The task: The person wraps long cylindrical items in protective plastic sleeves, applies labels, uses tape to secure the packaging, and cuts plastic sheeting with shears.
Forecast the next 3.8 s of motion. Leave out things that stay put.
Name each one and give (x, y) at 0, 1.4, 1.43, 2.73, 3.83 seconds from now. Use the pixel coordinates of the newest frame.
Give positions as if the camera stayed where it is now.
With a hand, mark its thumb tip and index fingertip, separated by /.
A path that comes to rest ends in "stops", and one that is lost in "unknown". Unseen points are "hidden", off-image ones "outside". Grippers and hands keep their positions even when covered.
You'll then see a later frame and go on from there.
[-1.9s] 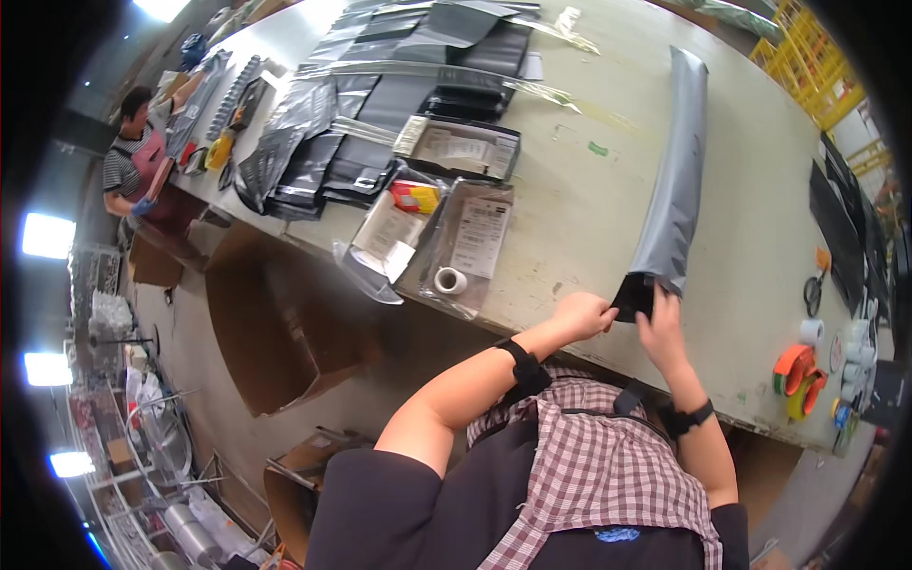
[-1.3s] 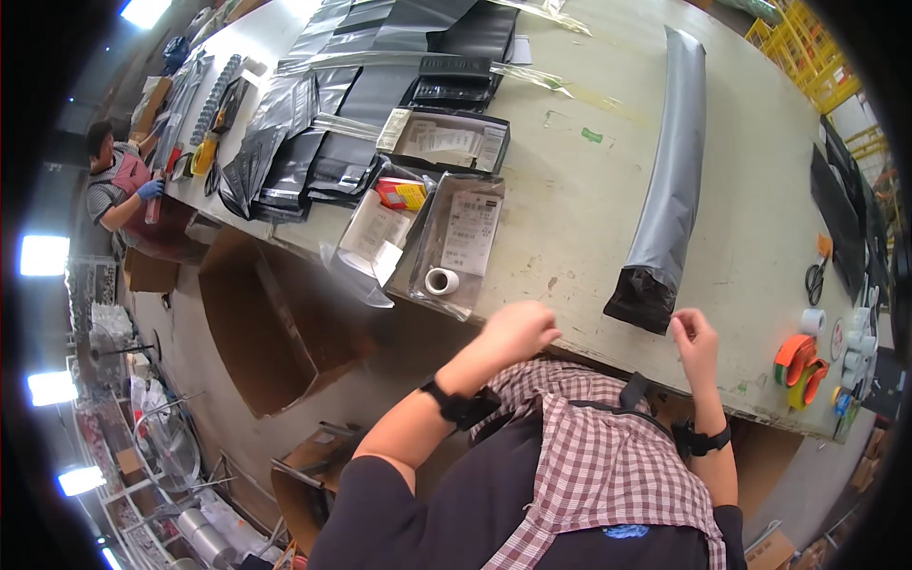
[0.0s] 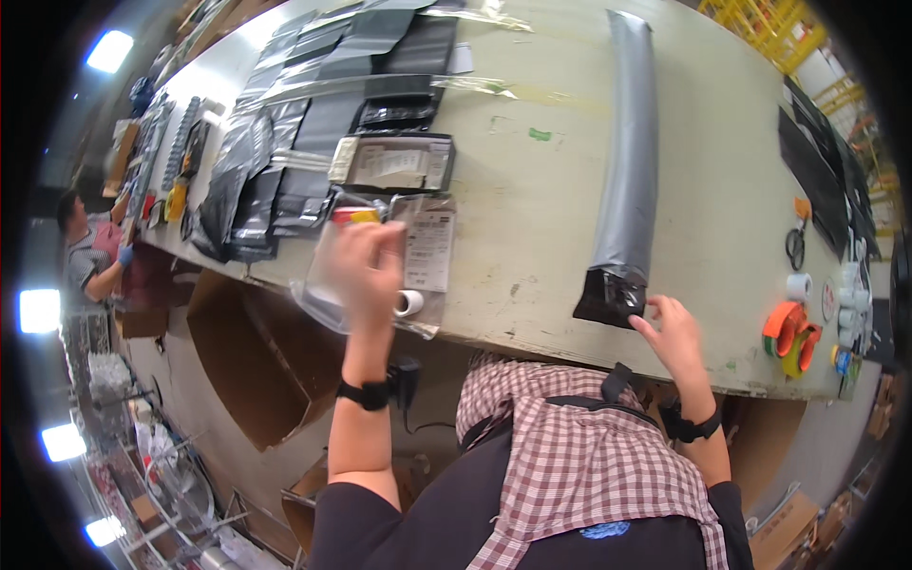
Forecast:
left hand: (400, 242)/(401, 237) (611, 254)/(627, 242) (610, 249)/(637, 234) (602, 268)/(599, 257) (580, 334)/(577, 323)
right hand: (636, 314)/(647, 306) (640, 286)/(637, 274) (643, 290)/(642, 279) (619, 274)/(620, 276) (635, 286)/(628, 280)

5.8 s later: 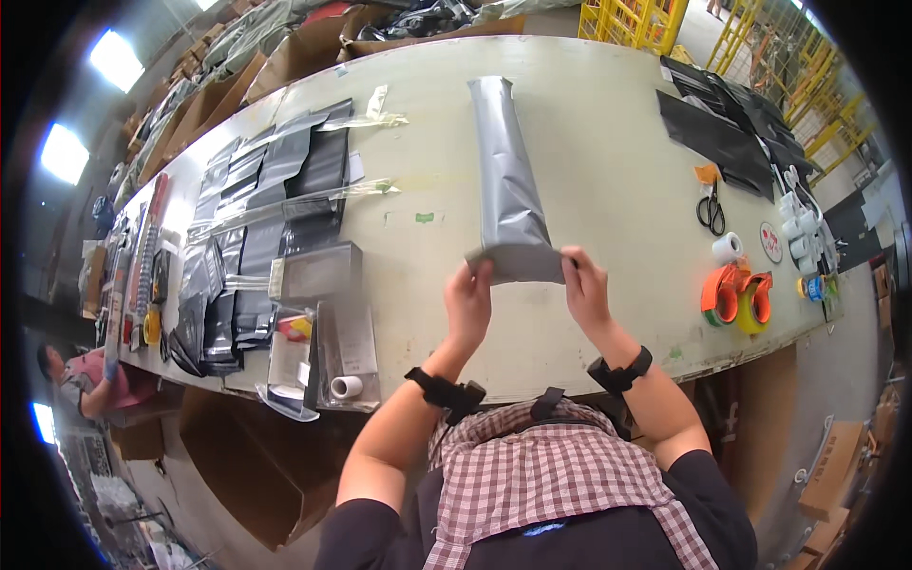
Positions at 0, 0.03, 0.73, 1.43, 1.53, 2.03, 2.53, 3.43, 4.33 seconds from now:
long gray plastic-sleeved package: (507, 178) (506, 176) (512, 241) (496, 243) stops
white printed shipping label: (352, 336) (352, 336) (352, 336) (352, 328) (350, 329) (351, 328) (392, 314) (462, 267) (461, 298)
left hand: (487, 261)/(492, 267) (482, 246)/(488, 259) (493, 345)/(494, 343) (371, 328)/(354, 331) (371, 329)/(354, 333) (372, 328)/(357, 335) (400, 306)/(398, 316) (457, 317)/(460, 319) (479, 324)/(482, 326)
right hand: (561, 252)/(560, 248) (563, 241)/(563, 238) (550, 346)/(553, 330) (530, 320)/(528, 319) (526, 319)/(523, 318) (511, 335)/(508, 334) (479, 338)/(472, 329) (496, 279)/(492, 276) (484, 318)/(483, 313)

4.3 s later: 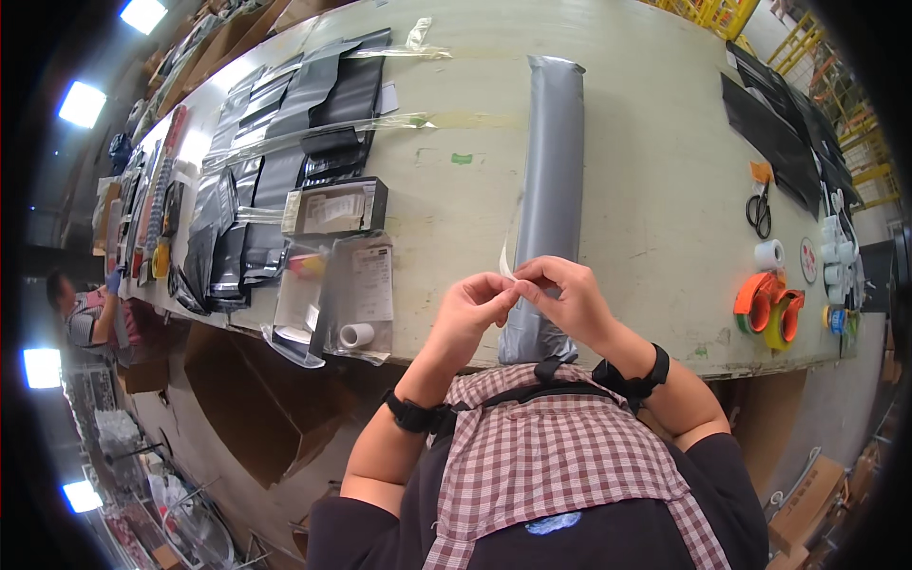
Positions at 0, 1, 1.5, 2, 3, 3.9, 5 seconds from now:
long gray plastic-sleeved package: (551, 204) (551, 204) (551, 204) (551, 204) (572, 232) (545, 326) (444, 265)
white printed shipping label: (507, 264) (461, 386) (522, 299) (559, 205) (534, 242) (531, 292) hidden
white label backing paper: hidden (413, 407) (395, 371) (384, 480) hidden hidden hidden
orange tape dispenser with green-printed tape: (755, 302) (755, 302) (755, 302) (755, 302) (762, 294) (546, 466) (448, 428)
left hand: (514, 288)/(516, 289) (383, 390)/(389, 385) (361, 386)/(369, 380) (386, 488)/(384, 493) (516, 359)/(493, 299) (483, 409)/(486, 407) (430, 383)/(391, 360)
right hand: (521, 283)/(520, 276) (484, 340)/(471, 330) (528, 263)/(518, 262) (538, 224)/(537, 197) (739, 282)/(746, 300) (577, 480)/(578, 462) (480, 417)/(487, 421)

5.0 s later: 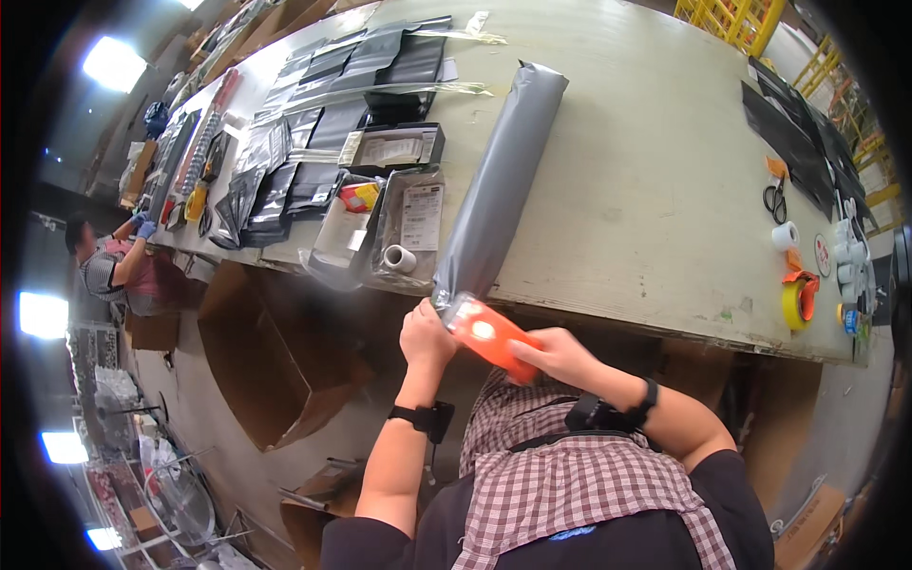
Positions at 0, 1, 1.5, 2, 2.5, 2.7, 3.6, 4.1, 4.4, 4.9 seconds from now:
long gray plastic-sleeved package: (499, 190) (573, 205) (664, 270) outside hidden hidden hidden hidden hidden hidden
orange tape dispenser with green-printed tape: (492, 336) (720, 262) (720, 262) (720, 262) (720, 262) (720, 262) (720, 262) (724, 267) (754, 241) (769, 240)
left hand: (462, 329)/(426, 300) (574, 346)/(562, 331) (606, 217)/(635, 247) (627, 123)/(621, 105) (478, 316)/(483, 303) (470, 310)/(471, 289) (511, 301)/(492, 276) (680, 291)/(685, 251) (725, 254)/(741, 219) (750, 308)/(757, 307)
right hand: (520, 344)/(523, 357) (591, 318)/(599, 294) (710, 426)/(693, 409) (705, 31)/(686, 26) (632, 294)/(624, 264) (637, 298)/(629, 266) (642, 297)/(633, 275) (660, 470)/(657, 464) (687, 482)/(687, 475) (678, 485)/(675, 480)

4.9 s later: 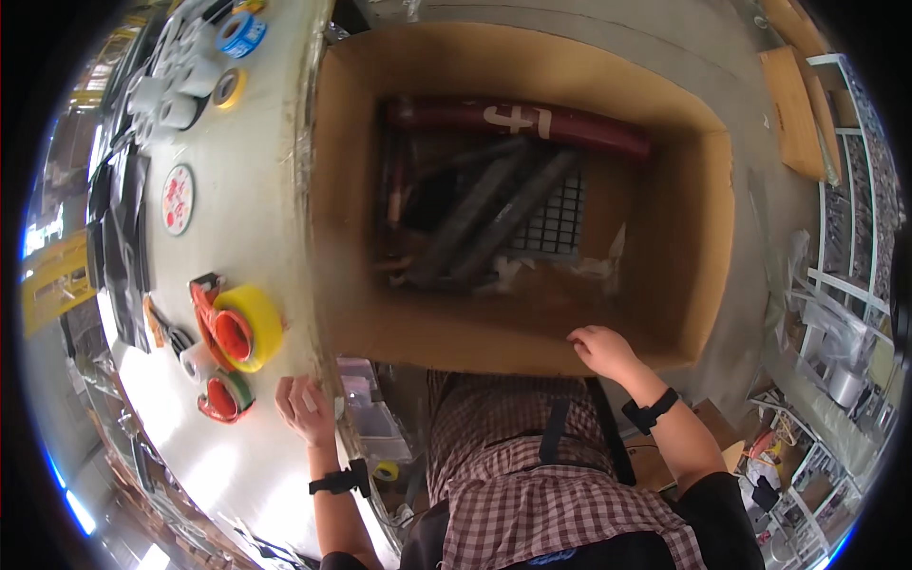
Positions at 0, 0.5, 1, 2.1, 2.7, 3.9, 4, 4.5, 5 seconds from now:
red plastic-wrapped roll: (519, 121) (519, 121) (507, 119) (307, 474) (285, 529) (279, 530) (280, 533) (282, 541) (280, 561)
left hand: (301, 382)/(293, 374) (315, 346)/(314, 327) (296, 384)/(301, 359) (411, 477)/(397, 457) (383, 520)/(349, 501) (380, 521)/(339, 513) (380, 523)/(339, 514) (377, 528)/(340, 522) (394, 552)/(374, 540)
right hand: (579, 341)/(573, 336) (577, 200)/(571, 188) (566, 145)/(554, 108) (533, 478)/(502, 414) (352, 478)/(334, 460) (379, 519)/(394, 482) (378, 522)/(393, 487) (384, 513)/(392, 490) (417, 499)/(412, 475)

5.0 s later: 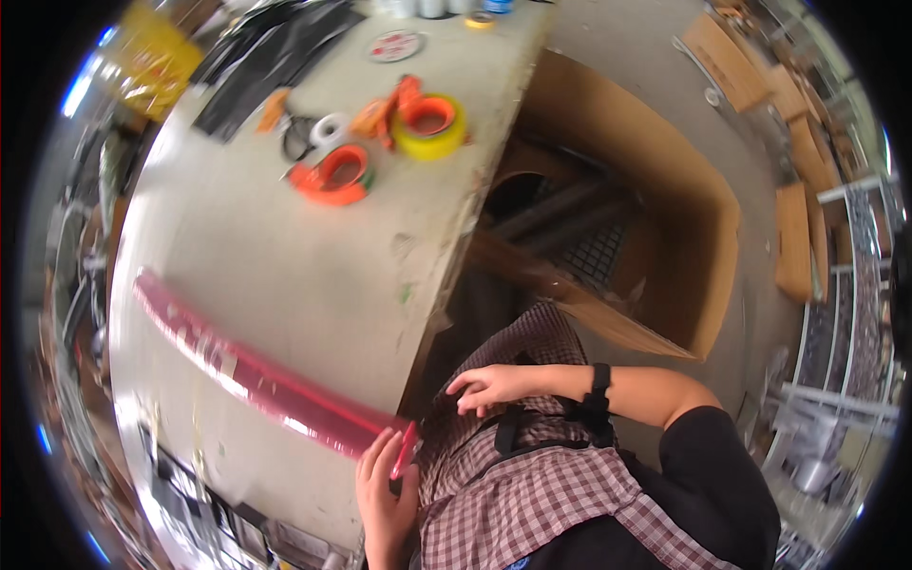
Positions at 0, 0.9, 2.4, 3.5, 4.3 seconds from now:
red plastic-wrapped roll: (256, 382) hidden (231, 393) (179, 425) (179, 425)
dark gray plastic-wrapped roll: (542, 214) (537, 247) (348, 529) (316, 407) (278, 450)
left hand: (412, 463)/(397, 432) (428, 270)/(432, 258) outside outside outside
right hand: (463, 400)/(452, 386) (604, 192)/(603, 189) (416, 466)/(371, 465) (337, 530)/(306, 532) outside

